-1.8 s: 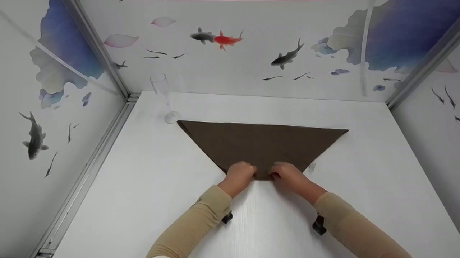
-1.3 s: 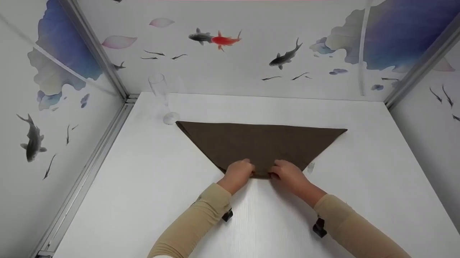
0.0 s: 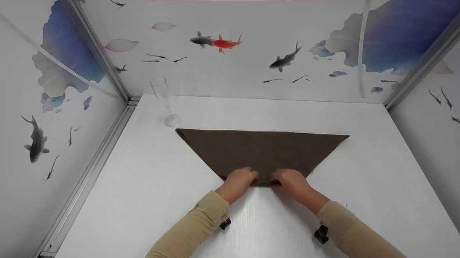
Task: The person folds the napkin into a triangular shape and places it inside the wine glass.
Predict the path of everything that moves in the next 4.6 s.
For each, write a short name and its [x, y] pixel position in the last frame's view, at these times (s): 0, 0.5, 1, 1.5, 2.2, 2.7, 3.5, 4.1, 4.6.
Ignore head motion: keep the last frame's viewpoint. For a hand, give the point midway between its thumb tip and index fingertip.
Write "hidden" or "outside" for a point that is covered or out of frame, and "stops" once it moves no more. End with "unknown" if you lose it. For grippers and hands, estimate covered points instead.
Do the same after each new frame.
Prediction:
left hand: [256, 180] [255, 177] [253, 176] [252, 175] [248, 179] [246, 179] stops

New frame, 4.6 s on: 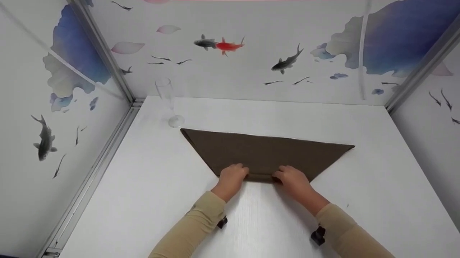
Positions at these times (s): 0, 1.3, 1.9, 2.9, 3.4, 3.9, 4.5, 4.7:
left hand: [247, 176] [247, 174] [245, 172] [242, 168] stops

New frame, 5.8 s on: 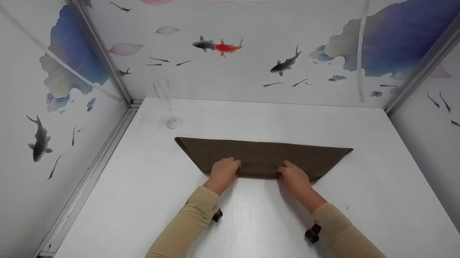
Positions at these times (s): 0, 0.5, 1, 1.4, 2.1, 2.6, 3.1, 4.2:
left hand: [241, 171] [240, 168] [240, 168] [239, 167] [237, 166] [237, 164] [237, 163] [234, 161]
right hand: [283, 174] [283, 171] [285, 171] [284, 172] [284, 169] [285, 168] [287, 166] [289, 168]

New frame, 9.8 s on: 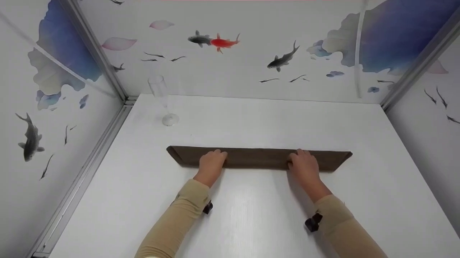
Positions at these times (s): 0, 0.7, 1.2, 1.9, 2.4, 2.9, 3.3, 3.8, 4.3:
left hand: [226, 162] [227, 159] [227, 163] [225, 159] [226, 155] [226, 156] [228, 159] [229, 155] [229, 151]
right hand: [293, 164] [291, 165] [291, 164] [293, 159] [293, 157] [292, 159] [291, 159] [291, 157] [290, 155]

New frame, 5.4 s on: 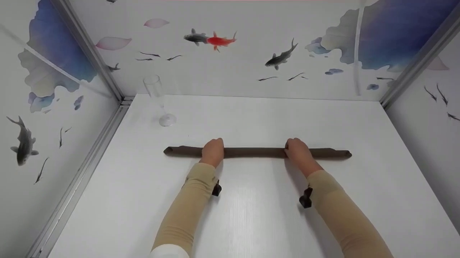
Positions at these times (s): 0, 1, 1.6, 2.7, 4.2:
right hand: [289, 151] [284, 151] [266, 150] [259, 149] [255, 147]

